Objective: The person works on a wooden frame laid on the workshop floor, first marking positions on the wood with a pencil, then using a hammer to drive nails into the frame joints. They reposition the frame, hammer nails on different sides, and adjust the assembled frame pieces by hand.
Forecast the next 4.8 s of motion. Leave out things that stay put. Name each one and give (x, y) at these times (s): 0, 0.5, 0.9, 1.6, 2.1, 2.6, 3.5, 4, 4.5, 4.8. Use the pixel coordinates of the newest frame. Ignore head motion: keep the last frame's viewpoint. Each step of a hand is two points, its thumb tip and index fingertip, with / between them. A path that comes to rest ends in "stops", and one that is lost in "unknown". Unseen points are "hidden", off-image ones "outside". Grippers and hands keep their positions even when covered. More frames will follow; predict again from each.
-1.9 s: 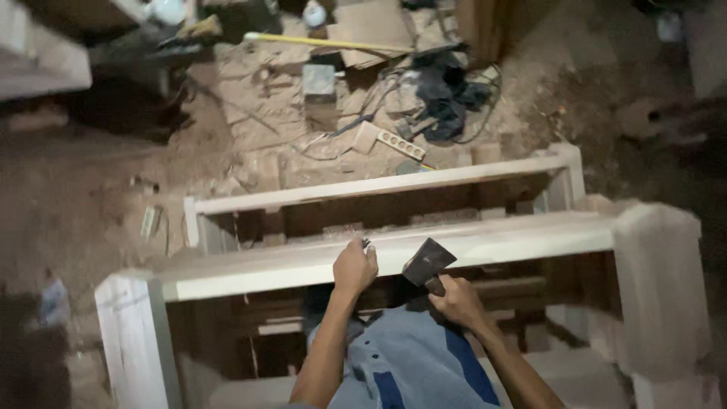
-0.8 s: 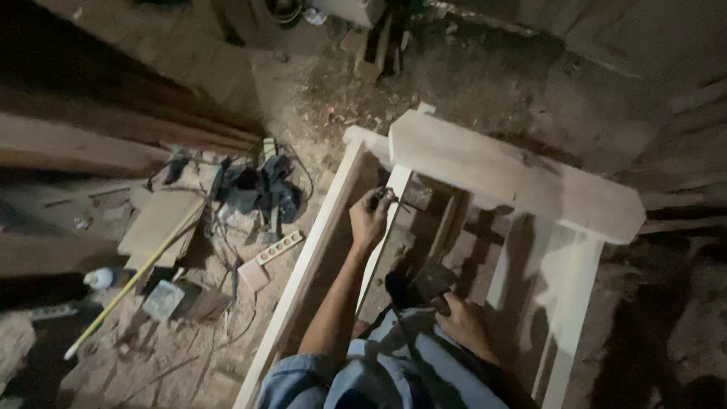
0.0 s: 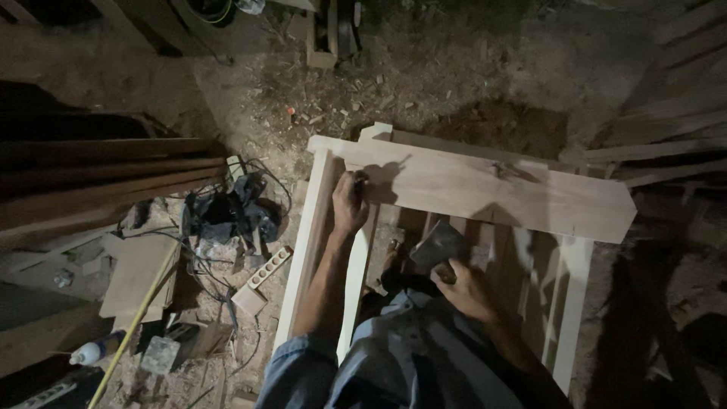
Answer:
hatchet with dark steel head: (438, 250) (430, 197) (398, 164) (467, 169) (413, 169) (424, 168) (463, 181) (471, 155) (395, 125) (536, 53)
steel nail: (363, 181) (370, 190) (363, 190) (363, 189) (363, 188) (390, 181) stops
steel nail: hidden hidden hidden hidden hidden (307, 199) (372, 139) (373, 143) (371, 149) (375, 149)
left hand: (360, 182)/(364, 175) (364, 195)/(372, 180) (364, 190)/(373, 175) (368, 191)/(374, 176) (370, 191)/(371, 178) (314, 186)/(319, 186) (371, 155)/(374, 138) (369, 157)/(373, 145) (371, 160)/(374, 148) (371, 158)/(379, 144)
right hand: (435, 277)/(446, 270) (412, 209)/(419, 200) (413, 192)/(417, 169) (417, 180)/(422, 169) (416, 204)/(422, 179) (418, 202)/(425, 193) (439, 169)/(450, 185) (435, 153)/(438, 153) (411, 159)/(415, 142) (443, 89)/(444, 100)

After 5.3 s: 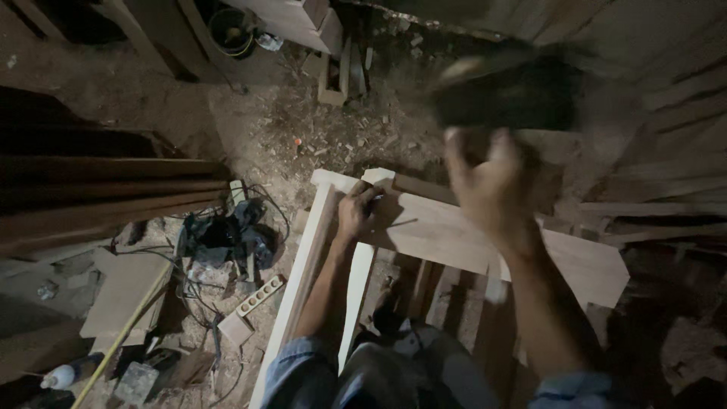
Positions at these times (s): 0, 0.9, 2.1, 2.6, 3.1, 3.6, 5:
hatchet with dark steel head: (505, 97) (502, 367) (558, 367) (560, 360) (552, 358) (647, 326) outside
steel nail: hidden hidden hidden (585, 253) (602, 254) (608, 258) (625, 256)
left hand: (376, 202)/(382, 189) (356, 174)/(356, 168) (480, 248)/(479, 234) (568, 254)/(573, 245) (587, 253)/(591, 247) (592, 257)/(601, 247) (609, 263)/(617, 251)
right hand: (455, 154)/(462, 153) (576, 325)/(595, 320) (698, 296)/(708, 300) (652, 321)/(657, 326) (529, 371)/(537, 378) (614, 339)/(621, 342) outside

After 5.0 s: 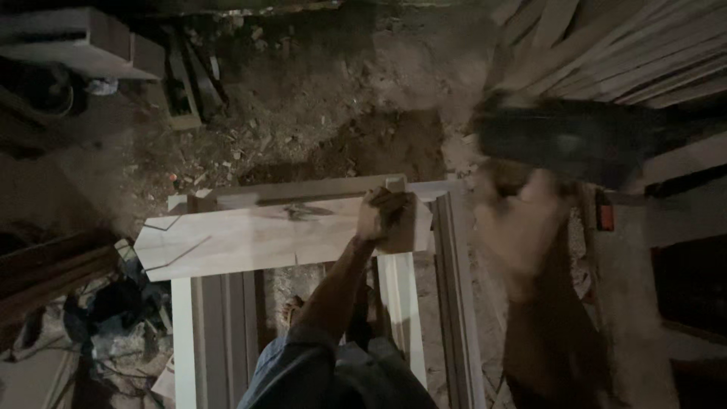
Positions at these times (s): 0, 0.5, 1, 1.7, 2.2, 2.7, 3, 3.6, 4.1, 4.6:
hatchet with dark steel head: (562, 142) (451, 254) (412, 312) (477, 291) (440, 238) (434, 241) (508, 264) (431, 243) (417, 284) (401, 242)
pale wooden frame: (290, 290) (290, 290) (290, 290) (290, 290) (290, 290) (290, 290) (290, 290) (290, 290) (289, 293) (286, 263)
steel nail: hidden hidden (392, 222) (403, 237) (409, 237) (407, 237) (410, 242) (409, 238) (412, 211) (412, 211)
left hand: (404, 208)/(408, 194) (403, 204)/(406, 191) (392, 219)/(398, 209) (406, 239)/(410, 229) (407, 242)/(416, 227) (412, 239)/(418, 225) (413, 243)/(418, 232) (411, 241)/(424, 220) (338, 234)/(337, 218) (303, 197)/(310, 167)
right hand: (471, 186)/(488, 167) (431, 279)/(440, 269) (395, 341)/(405, 336) (446, 307)/(458, 304) (441, 265)/(451, 252) (432, 259)/(444, 247) (451, 257)/(462, 252) (428, 261)/(442, 247) (398, 307)/(409, 306) (390, 265)/(405, 262)

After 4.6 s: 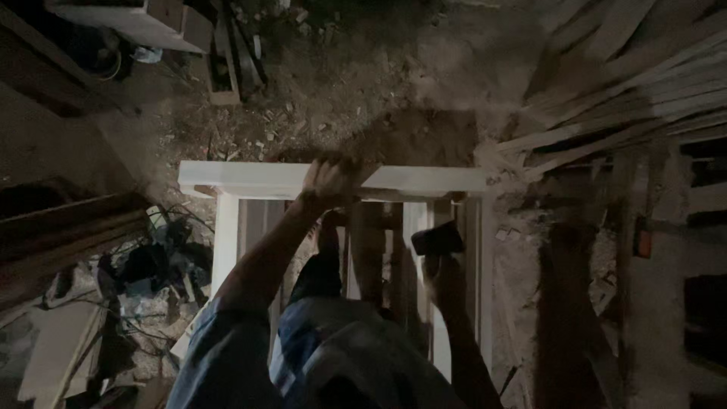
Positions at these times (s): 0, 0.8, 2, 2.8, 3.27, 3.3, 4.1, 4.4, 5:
hatchet with dark steel head: (437, 242) (450, 229) (443, 227) (444, 235) (441, 248) (442, 247) (441, 235) (439, 235) (508, 223)
pale wooden frame: (324, 250) (329, 253) (331, 247) (332, 246) (329, 261) (328, 262) (325, 256) (324, 252) (318, 265)
left hand: (350, 189)/(362, 160) (369, 173)/(378, 148) (363, 176)/(361, 147) (362, 173)/(360, 156) (362, 180)/(359, 160) (362, 181)/(360, 160) (367, 185)/(362, 156) (378, 187)/(367, 154) (378, 173)/(369, 154)
right hand: (425, 263)/(439, 262) (425, 246)/(439, 256) (427, 250)/(436, 252) (427, 256)/(435, 257) (425, 264)/(437, 261) (424, 264)/(437, 262) (424, 253)/(438, 241) (423, 249)/(434, 245) (510, 238)/(507, 238)

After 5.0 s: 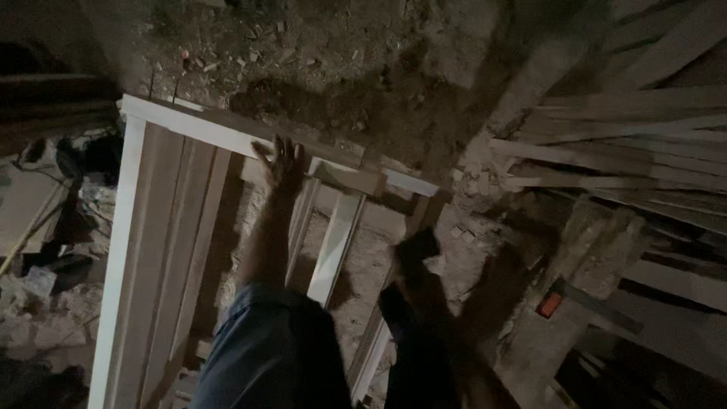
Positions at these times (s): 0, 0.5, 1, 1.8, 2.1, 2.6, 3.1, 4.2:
hatchet with dark steel head: (416, 250) (451, 240) (418, 155) (401, 159) (404, 160) (415, 140) (392, 134) (388, 142)
pale wooden frame: (227, 227) (232, 237) (219, 230) (222, 223) (224, 223) (228, 220) (224, 209) (224, 211)
left hand: (304, 157)/(301, 134) (301, 154)/(294, 135) (310, 175)/(305, 131) (313, 168)/(311, 149) (315, 170)/(319, 144) (327, 179)/(334, 154) stops
right hand: (405, 267)/(412, 262) (429, 268)/(438, 257) (414, 193)/(430, 174) (415, 195)/(421, 174) (422, 196)/(424, 174) (439, 168)/(450, 147) (403, 152)/(415, 137) (405, 153)/(423, 146)

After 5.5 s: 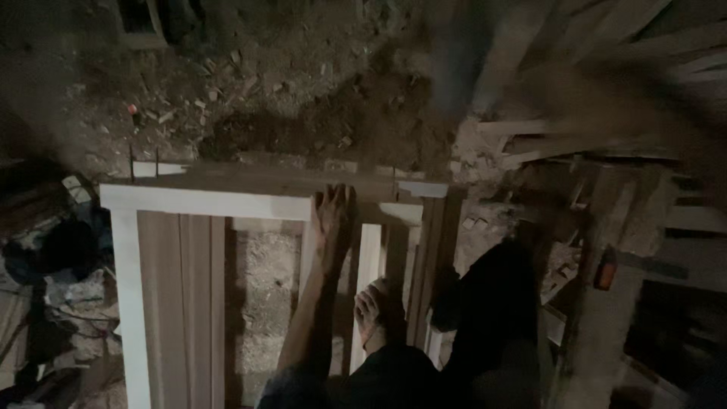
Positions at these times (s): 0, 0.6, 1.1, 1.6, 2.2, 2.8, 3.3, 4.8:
hatchet with dark steel head: (460, 62) (477, 47) (492, 33) (426, 140) (396, 183) (429, 192) (420, 214) (213, 172)
pale wooden frame: (256, 273) (255, 272) (254, 273) (254, 271) (251, 276) (240, 301) (243, 302) (200, 389)
left hand: (351, 205)/(350, 183) (349, 214)/(348, 189) (353, 225)/(345, 191) (353, 224)/(345, 193) (351, 217)/(344, 194) (279, 228)/(260, 191) (269, 229)/(258, 192) (177, 282)/(119, 231)
right hand: (509, 130)/(528, 133) (561, 75)/(579, 92) (494, 103)/(519, 126) (459, 195)/(457, 169) (437, 233)/(430, 199) (431, 235)/(450, 227) (421, 239)/(433, 219) (237, 208)/(239, 168)

